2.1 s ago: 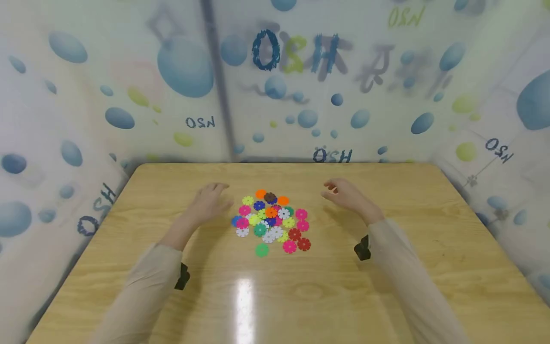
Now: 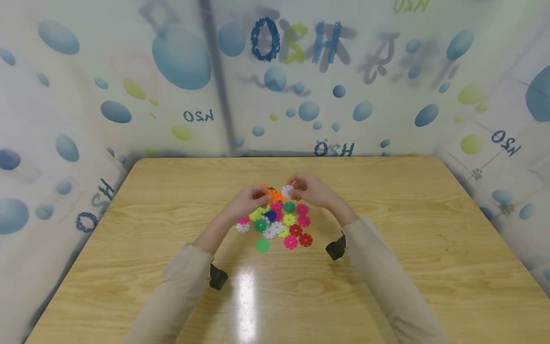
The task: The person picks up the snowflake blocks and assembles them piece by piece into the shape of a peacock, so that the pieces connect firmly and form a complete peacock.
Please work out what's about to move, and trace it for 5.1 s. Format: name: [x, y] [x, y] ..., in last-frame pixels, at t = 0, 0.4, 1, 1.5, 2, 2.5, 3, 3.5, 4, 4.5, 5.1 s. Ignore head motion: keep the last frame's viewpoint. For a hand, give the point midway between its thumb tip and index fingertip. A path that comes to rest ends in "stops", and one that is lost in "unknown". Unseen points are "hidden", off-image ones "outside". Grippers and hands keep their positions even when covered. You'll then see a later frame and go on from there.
white snowflake block: [287, 191] [287, 187] [288, 182] [289, 182] [287, 182] [282, 179] [281, 183] stops
right hand: [283, 191] [283, 187] [284, 182] [285, 181] [285, 181] [281, 178] [279, 183] stops

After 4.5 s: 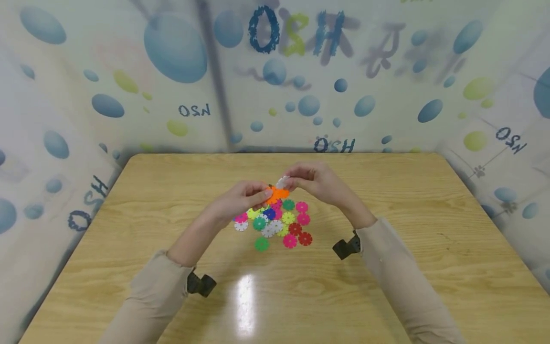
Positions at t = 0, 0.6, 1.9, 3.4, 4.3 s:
white snowflake block: [282, 183] [282, 184] [283, 184] [284, 180] [264, 183]
right hand: [280, 182] [281, 184] [282, 184] [278, 184] [283, 219]

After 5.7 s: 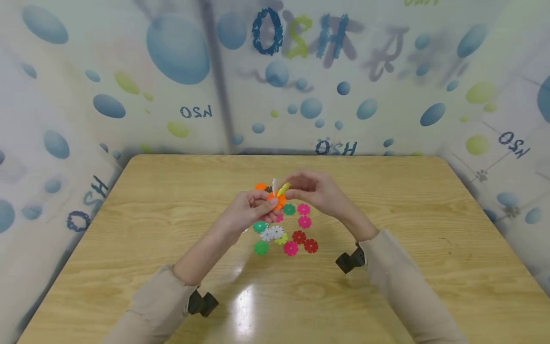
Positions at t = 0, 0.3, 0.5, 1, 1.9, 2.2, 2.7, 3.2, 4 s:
orange snowflake block: [275, 200] [269, 198] [271, 196] [275, 195] [281, 196] [280, 199] [274, 196] [271, 194] [273, 188]
white snowflake block: [274, 185] [264, 187] [266, 184] [269, 183] [275, 183] [275, 186] [266, 183] [264, 181] [261, 179]
yellow snowflake block: [284, 189] [274, 185] [277, 183] [278, 181] [283, 183] [284, 185] [275, 181] [272, 179] [269, 175]
pink snowflake block: [304, 222] [304, 222] [305, 223] [304, 217] [297, 190] [295, 190] [285, 187] [281, 186] [280, 177]
red snowflake block: [299, 237] [299, 237] [299, 237] [299, 237] [299, 237] [299, 237] [299, 237] [299, 233] [289, 187]
left hand: [273, 205] [271, 205] [273, 203] [274, 201] [278, 201] [277, 202] [267, 201] [267, 200] [271, 194]
right hand: [282, 189] [299, 216] [300, 222] [298, 220] [288, 190] [287, 194] [282, 195] [294, 234] [286, 186]

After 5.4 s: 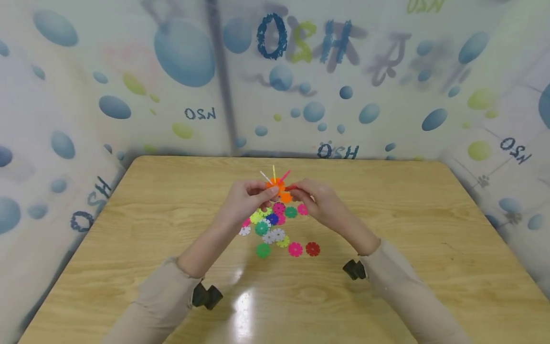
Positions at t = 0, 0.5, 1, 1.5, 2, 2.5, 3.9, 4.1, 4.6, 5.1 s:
orange snowflake block: [276, 187] [278, 194] [264, 189] [266, 190] [272, 185] [272, 189] [266, 204] stops
white snowflake block: [266, 177] [269, 182] [254, 180] [255, 181] [258, 180] [259, 185] [260, 190] [262, 191] [279, 199] [280, 198]
yellow snowflake block: [274, 172] [278, 179] [263, 177] [264, 178] [265, 174] [266, 178] [270, 192] [272, 193] [286, 206] [288, 206]
pink snowflake block: [284, 176] [288, 183] [272, 179] [273, 180] [275, 173] [276, 176] [276, 201] [278, 206] [284, 217] hidden
red snowflake block: [290, 188] [284, 188] [278, 188] [280, 188] [283, 179] [284, 183] [272, 212] [273, 215] [276, 223] [273, 225]
green snowflake block: [290, 212] [290, 212] [290, 212] [290, 207] [285, 191] [285, 190] [265, 217] [263, 218] [267, 224] [264, 218]
pink snowflake block: [302, 209] [302, 209] [302, 209] [302, 209] [302, 209] hidden [297, 192] [291, 183] [282, 185] [286, 185]
left hand: [274, 192] [274, 200] [263, 195] [265, 197] [269, 192] [272, 196] [257, 202] [261, 200] [275, 206] [279, 199]
right hand: [285, 194] [289, 196] [285, 197] [285, 209] [285, 196] [283, 196] [292, 191] [287, 181] [280, 184] [286, 183]

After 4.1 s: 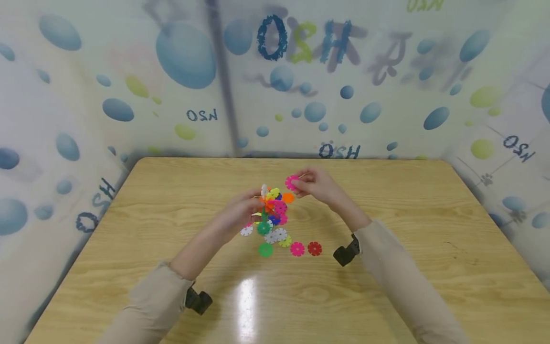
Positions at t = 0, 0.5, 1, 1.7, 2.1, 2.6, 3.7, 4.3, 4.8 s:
orange snowflake block: [269, 205] [272, 205] [270, 206] [269, 203] [266, 202] [266, 203] [265, 196] [265, 199] [261, 195]
white snowflake block: [264, 191] [280, 199] [281, 198] [280, 196] [279, 194] [279, 195] [279, 190] [278, 194] [274, 190]
yellow snowflake block: [273, 193] [287, 205] [289, 206] [287, 203] [286, 203] [286, 205] [287, 196] [285, 201] [282, 198]
pink snowflake block: [279, 205] [285, 217] hidden hidden hidden hidden hidden hidden hidden
red snowflake block: [274, 215] [277, 223] [274, 225] [273, 221] [270, 221] [270, 222] [267, 215] [267, 218] [262, 214]
green snowflake block: [265, 218] [268, 224] [265, 218] [260, 210] [258, 208] [257, 209] hidden hidden hidden
left hand: [262, 200] [276, 206] [281, 198] [280, 195] [280, 193] [279, 195] [279, 189] stops
right hand: [289, 181] [282, 184] [287, 183] [292, 184] [292, 185] [291, 184] [290, 188] [288, 194] [286, 189]

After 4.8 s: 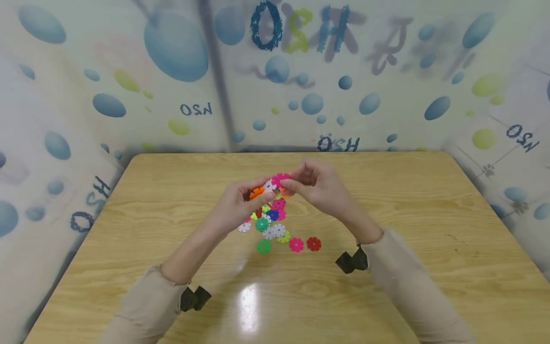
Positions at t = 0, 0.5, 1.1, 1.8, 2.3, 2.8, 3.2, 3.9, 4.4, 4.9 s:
orange snowflake block: [257, 192] [261, 195] [260, 195] [258, 194] [263, 199] [269, 203] [275, 206] [273, 208] stops
white snowflake block: [271, 186] [274, 190] [272, 189] [260, 182] [258, 185] [262, 189] [273, 194] [272, 190] [274, 192] [278, 192]
yellow snowflake block: [278, 195] [281, 198] [276, 195] [271, 191] [269, 186] [274, 190] [276, 192] [281, 196] [281, 201] [279, 200]
pink snowflake block: hidden hidden hidden [266, 201] [274, 196] [280, 199] [286, 204] [285, 208] [279, 212] [278, 213]
red snowflake block: [259, 211] [262, 214] [261, 216] [260, 209] [270, 205] [276, 211] [282, 215] [277, 219] [270, 219] [269, 221]
green snowflake block: hidden hidden hidden [251, 207] [262, 211] [268, 215] [273, 220] [264, 223] [260, 221] [259, 223]
pink snowflake block: [281, 181] [284, 183] [281, 183] [268, 173] [258, 172] [261, 177] [273, 183] [286, 173] [277, 179] [284, 184]
left hand: [271, 186] [274, 188] [272, 187] [260, 181] [258, 181] [266, 186] [274, 191] [274, 192] [272, 201] [270, 202]
right hand: [282, 186] [284, 188] [282, 189] [286, 196] [289, 245] [283, 212] [266, 185] [272, 179] [274, 193] [275, 185]

